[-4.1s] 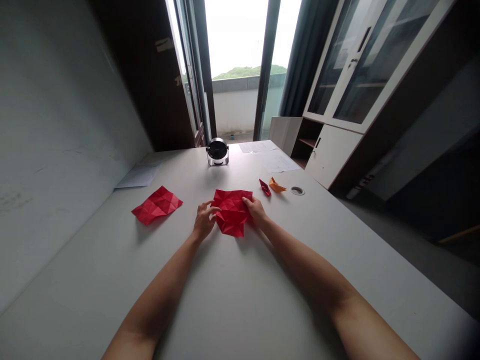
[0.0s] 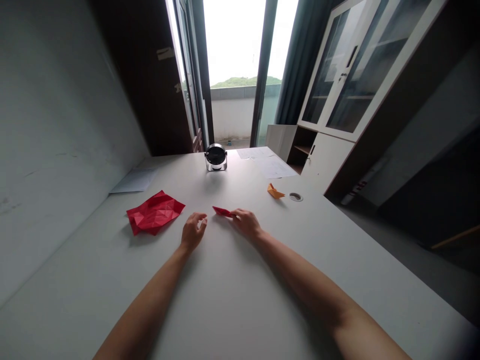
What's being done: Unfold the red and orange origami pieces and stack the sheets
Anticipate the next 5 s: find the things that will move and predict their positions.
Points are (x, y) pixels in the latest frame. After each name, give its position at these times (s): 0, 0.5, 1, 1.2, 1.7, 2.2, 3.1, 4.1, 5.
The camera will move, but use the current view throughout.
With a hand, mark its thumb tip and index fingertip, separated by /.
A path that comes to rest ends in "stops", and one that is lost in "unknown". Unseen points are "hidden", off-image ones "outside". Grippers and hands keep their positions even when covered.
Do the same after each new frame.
red origami paper: (223, 212) (216, 225) (216, 226) (217, 226) (215, 231) (210, 229) (216, 230) (230, 233) (230, 232)
left hand: (207, 221)/(209, 218) (210, 225)/(211, 223) (208, 224)/(209, 225) (209, 224)/(211, 225) (206, 217)/(206, 221) (200, 215)/(200, 219) (208, 219)/(207, 224) (226, 233)/(227, 231) (217, 236)/(221, 234)
right hand: (233, 217)/(230, 216) (227, 226)/(221, 226) (227, 227)/(223, 229) (229, 227)/(226, 230) (230, 233)/(229, 236) (229, 230)/(229, 234) (236, 221)/(236, 225) (243, 217)/(242, 221) (237, 217)/(239, 218)

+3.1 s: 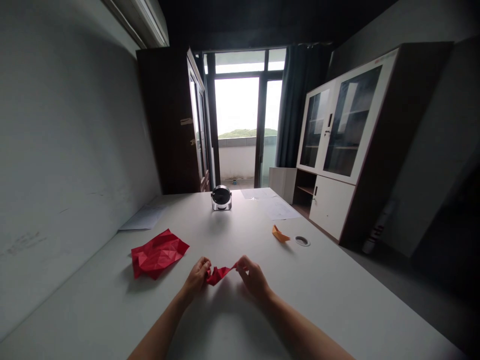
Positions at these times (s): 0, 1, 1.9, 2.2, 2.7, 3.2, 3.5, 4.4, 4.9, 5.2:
red origami paper: (219, 274) (233, 278) (233, 277) (232, 275) (227, 266) (223, 267) stops
left hand: (211, 261)/(210, 267) (228, 278)/(229, 277) (219, 283)/(224, 281) (220, 278)/(220, 279) (218, 272)/(219, 271) (218, 273)/(217, 270) (218, 269)/(215, 268) (210, 261)/(212, 265) stops
right hand: (239, 265)/(239, 270) (246, 261)/(245, 266) (240, 261)/(242, 262) (242, 259)/(242, 261) (226, 268)/(226, 266) (228, 265)/(226, 263) (229, 263)/(227, 261) (234, 258)/(231, 255) stops

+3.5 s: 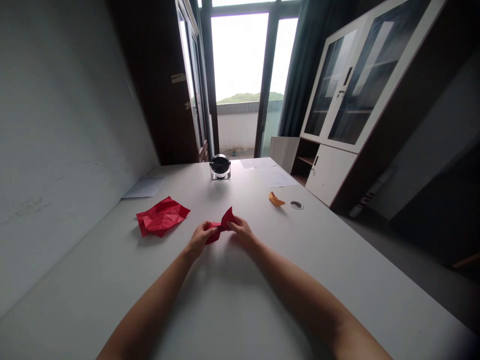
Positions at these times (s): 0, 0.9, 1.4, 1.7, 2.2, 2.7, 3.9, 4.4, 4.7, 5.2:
left hand: (218, 228)/(215, 227) (210, 221)/(212, 225) (210, 221)/(211, 224) (209, 221)/(210, 224) (212, 221)/(211, 225) (212, 222)/(211, 224) (204, 219)/(202, 224) (211, 224)/(211, 222) (203, 218)/(205, 220) (198, 216)/(194, 211)
right hand: (228, 222)/(226, 221) (232, 218)/(230, 217) (232, 218)/(232, 218) (232, 218)/(232, 218) (233, 216)/(234, 217) (234, 215)/(236, 212) (239, 214)/(241, 215) (234, 220)/(235, 216) stops

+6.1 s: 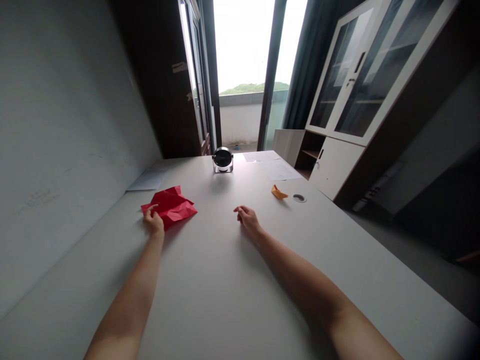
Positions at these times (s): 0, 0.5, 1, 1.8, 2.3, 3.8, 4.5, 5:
orange origami paper: (278, 193) (278, 193) (276, 193) (218, 214) (220, 218) (219, 217) (220, 210) (226, 214)
left hand: (156, 213)/(156, 205) (160, 212)/(154, 206) (196, 216)/(198, 210) (210, 214)/(212, 211) (211, 216)/(213, 217) (207, 209)/(208, 213) (204, 210)/(204, 214) (222, 219)/(221, 216)
right hand: (238, 208)/(235, 212) (250, 202)/(248, 203) (278, 198)/(283, 194) (230, 217)/(228, 218) (230, 219)/(229, 221) (234, 215)/(232, 217) (240, 207)/(238, 209) (239, 204)/(239, 206)

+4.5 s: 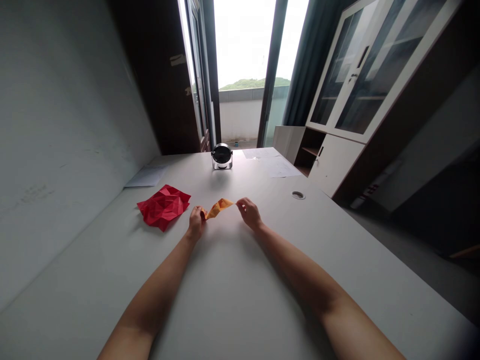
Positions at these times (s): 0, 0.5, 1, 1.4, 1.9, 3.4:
orange origami paper: (218, 207) (224, 211) (225, 212) (223, 213) (215, 217) (222, 214)
left hand: (202, 207)/(202, 211) (221, 216)/(219, 213) (220, 214)/(225, 212) (224, 217)/(226, 214) (217, 214)/(216, 216) (221, 218)/(221, 216)
right hand: (239, 204)/(237, 206) (237, 201)/(237, 203) (237, 201)/(238, 202) (237, 202)/(237, 203) (230, 209)/(231, 213) (227, 218)/(227, 215)

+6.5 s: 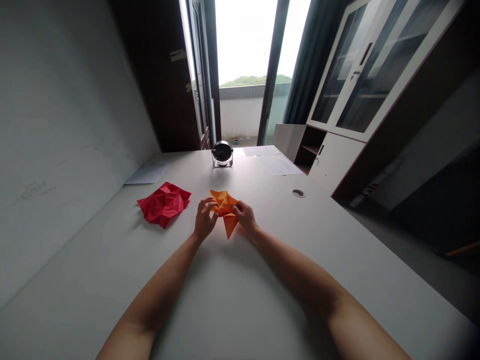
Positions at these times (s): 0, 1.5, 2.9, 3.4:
left hand: (219, 211)/(219, 205) (198, 204)/(200, 202) (209, 205)/(209, 201) (204, 204)/(205, 202)

